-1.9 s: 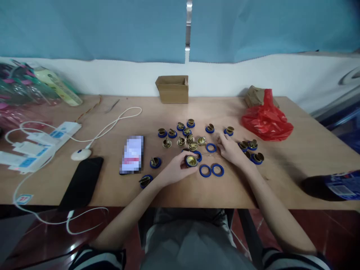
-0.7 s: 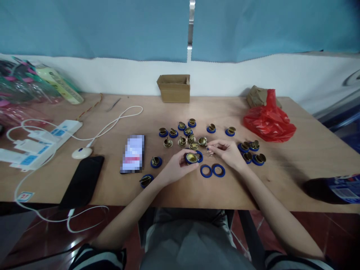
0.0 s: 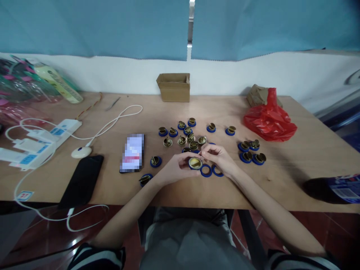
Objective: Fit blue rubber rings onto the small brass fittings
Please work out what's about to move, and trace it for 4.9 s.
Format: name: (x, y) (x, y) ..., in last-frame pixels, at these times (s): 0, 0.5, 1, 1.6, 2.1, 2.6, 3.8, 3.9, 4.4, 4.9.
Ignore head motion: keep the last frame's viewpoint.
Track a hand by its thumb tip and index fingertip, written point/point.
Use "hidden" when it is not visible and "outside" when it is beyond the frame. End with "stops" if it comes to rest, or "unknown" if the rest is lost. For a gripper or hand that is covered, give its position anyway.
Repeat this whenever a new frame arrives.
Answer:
left hand: (201, 175)/(202, 159) (201, 173)/(203, 160) (200, 171)/(202, 160) (201, 168)/(198, 154) (204, 174)/(198, 155) (202, 170)/(198, 155) (192, 164)/(192, 165) (193, 164)/(192, 164) (197, 165)/(195, 155) (197, 164)/(196, 154)
right hand: (201, 153)/(203, 157) (200, 151)/(202, 155) (200, 152)/(201, 155) (208, 145)/(210, 149) (198, 154)/(201, 159) (197, 159)/(201, 161) (199, 166)/(192, 169) (198, 167)/(192, 168) (195, 166)/(193, 165) (201, 152)/(200, 158)

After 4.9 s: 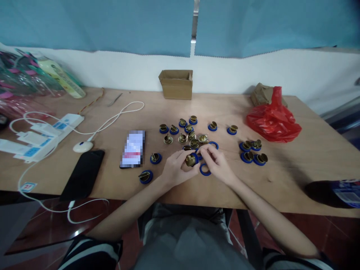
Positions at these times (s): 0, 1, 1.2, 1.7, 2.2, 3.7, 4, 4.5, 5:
brass fitting with blue ring: (192, 160) (165, 152) stops
small brass fitting: (168, 139) (168, 139) (168, 139) (169, 137) (183, 136) (198, 149) stops
blue rubber ring: (198, 154) (198, 154) (198, 154) (199, 152) (203, 148) (196, 148) stops
left hand: (197, 162)/(196, 152) (163, 153)/(161, 145) (167, 146)/(163, 139) (172, 139)/(169, 136) (181, 139)/(185, 131) (195, 156)/(199, 142) (196, 153)/(201, 143) (194, 150)/(198, 143) (197, 157)/(198, 143)
right hand: (201, 150)/(200, 156) (205, 148)/(205, 153) (198, 158)/(199, 152) (199, 158)/(200, 150) (199, 154)/(203, 144) (197, 156)/(195, 141) (196, 157)/(195, 143) (203, 149)/(202, 145) (202, 150)/(201, 145)

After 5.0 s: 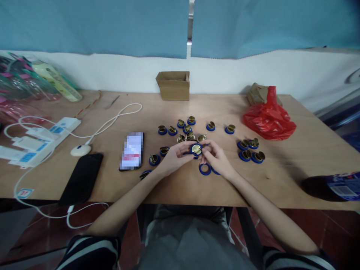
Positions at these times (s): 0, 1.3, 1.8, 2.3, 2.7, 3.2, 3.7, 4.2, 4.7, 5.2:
small brass fitting: (196, 149) (196, 151) (198, 151) (194, 147) (189, 151) stops
blue rubber ring: (196, 149) (196, 150) (197, 147) (194, 145) (190, 153) stops
right hand: (200, 150)/(200, 145) (200, 148)/(198, 146) (202, 146)/(204, 143) (203, 149)/(202, 142) (216, 143)/(217, 146) (205, 154)/(214, 155) (206, 154)/(211, 156) (207, 153)/(209, 154) (217, 157)/(211, 155) (215, 152)/(210, 153)

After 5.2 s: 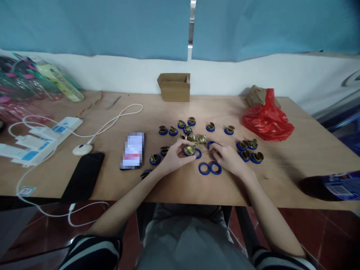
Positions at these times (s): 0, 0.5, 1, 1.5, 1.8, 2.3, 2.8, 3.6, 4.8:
small brass fitting: (189, 151) (189, 151) (189, 151) (190, 151) (192, 152) (197, 154) (197, 155) (195, 157) (194, 158)
blue rubber ring: (189, 152) (189, 153) (189, 153) (190, 152) (191, 153) (195, 154) stops
left hand: (196, 157)/(193, 147) (196, 158)/(193, 147) (196, 157)/(192, 147) (196, 159)/(193, 147) (198, 161)/(192, 145) (198, 162)/(199, 149) (199, 164)/(199, 151) (194, 154)/(198, 153) (194, 158)/(193, 159)
right hand: (214, 152)/(210, 153) (214, 153)/(210, 156) (206, 156)/(211, 154) (206, 156)/(211, 158) (206, 150)/(211, 154) (204, 153)/(205, 160) (201, 154)/(203, 157) (195, 164)/(196, 165) (193, 166)/(193, 167)

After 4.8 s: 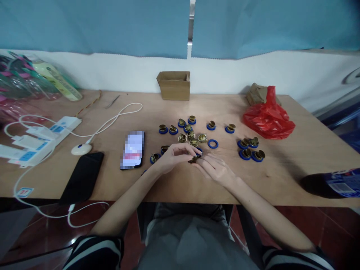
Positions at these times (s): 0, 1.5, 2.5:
left hand: (195, 157)/(194, 157) (196, 158)/(198, 145) (200, 163)/(200, 150)
right hand: (194, 164)/(194, 166) (200, 157)/(204, 159) (216, 141)/(217, 142)

